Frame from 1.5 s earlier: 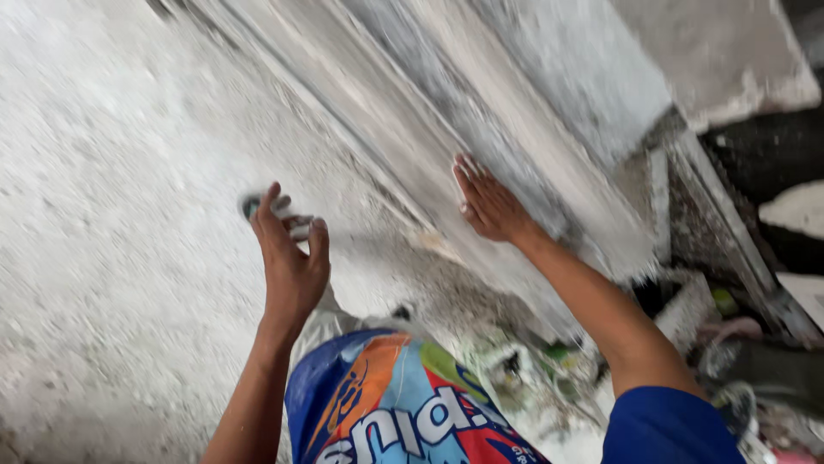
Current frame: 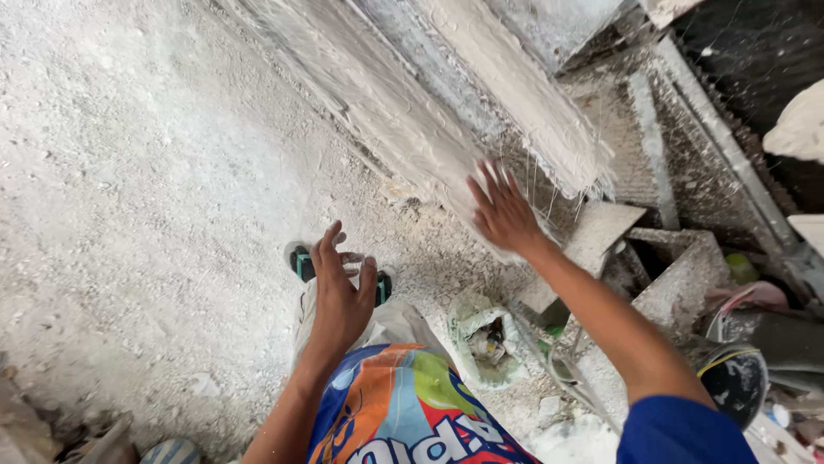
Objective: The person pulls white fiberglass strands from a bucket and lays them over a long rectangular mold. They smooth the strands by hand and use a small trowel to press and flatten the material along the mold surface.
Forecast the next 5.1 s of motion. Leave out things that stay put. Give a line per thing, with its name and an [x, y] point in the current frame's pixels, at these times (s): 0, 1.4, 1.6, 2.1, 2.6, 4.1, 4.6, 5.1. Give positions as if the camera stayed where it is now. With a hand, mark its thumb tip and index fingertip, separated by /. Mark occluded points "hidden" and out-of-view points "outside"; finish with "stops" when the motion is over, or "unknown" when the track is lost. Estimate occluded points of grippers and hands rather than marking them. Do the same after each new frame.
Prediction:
left hand: [370, 260]/[336, 223] outside outside outside outside outside outside outside
right hand: [471, 207]/[467, 174] outside outside outside outside outside outside outside

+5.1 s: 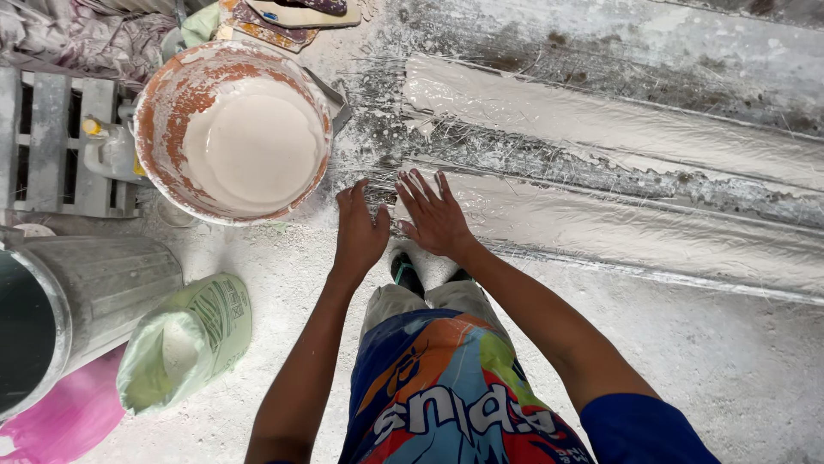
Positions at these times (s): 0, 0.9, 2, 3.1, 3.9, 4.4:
left hand: [383, 206]/[365, 178] [395, 178]/[396, 162] [639, 223]/[669, 217] outside outside outside
right hand: [400, 219]/[402, 178] [506, 220]/[536, 202] [656, 267]/[691, 255] outside outside outside

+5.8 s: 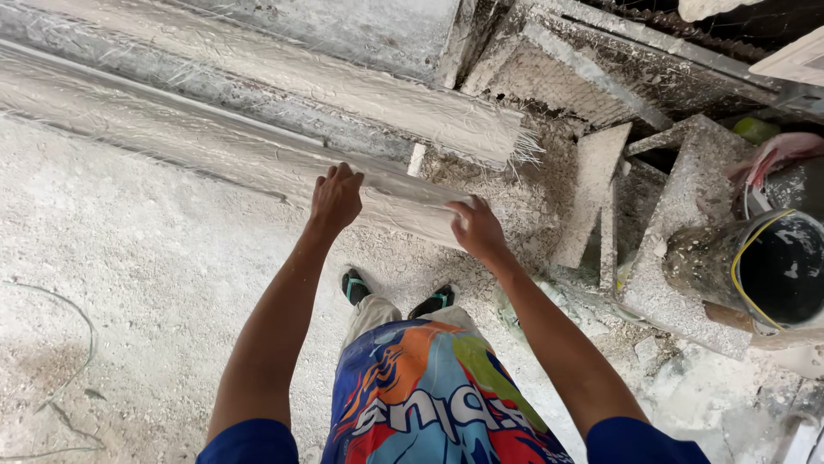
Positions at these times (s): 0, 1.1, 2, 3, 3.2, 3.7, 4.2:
plaster-coated fiberglass strip: [193, 144] [161, 130] [265, 164] [246, 162] [243, 165] [251, 139] [251, 139]
left hand: [355, 181]/[364, 174] [349, 198]/[340, 175] [491, 243]/[504, 215] [450, 225]/[443, 202] [464, 241]/[459, 214] [446, 259]/[434, 238] [416, 257]/[391, 234]
right hand: [455, 220]/[450, 206] [403, 219]/[419, 187] [501, 222]/[494, 232] [471, 223]/[468, 200] [469, 220]/[483, 206] [472, 257]/[472, 214] [416, 240]/[405, 199]

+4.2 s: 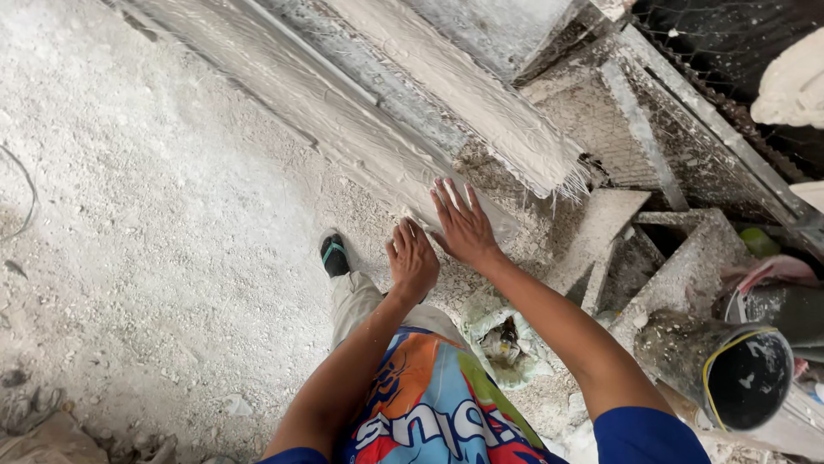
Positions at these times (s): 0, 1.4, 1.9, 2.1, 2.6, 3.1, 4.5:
left hand: [426, 250]/[409, 219] [300, 135]/[284, 116] [237, 81]/[244, 74] [264, 118]/[254, 88] [141, 23]/outside outside outside
right hand: [432, 233]/[437, 189] [301, 125]/[288, 70] [248, 67]/[250, 12] [288, 110]/[282, 55] outside outside outside

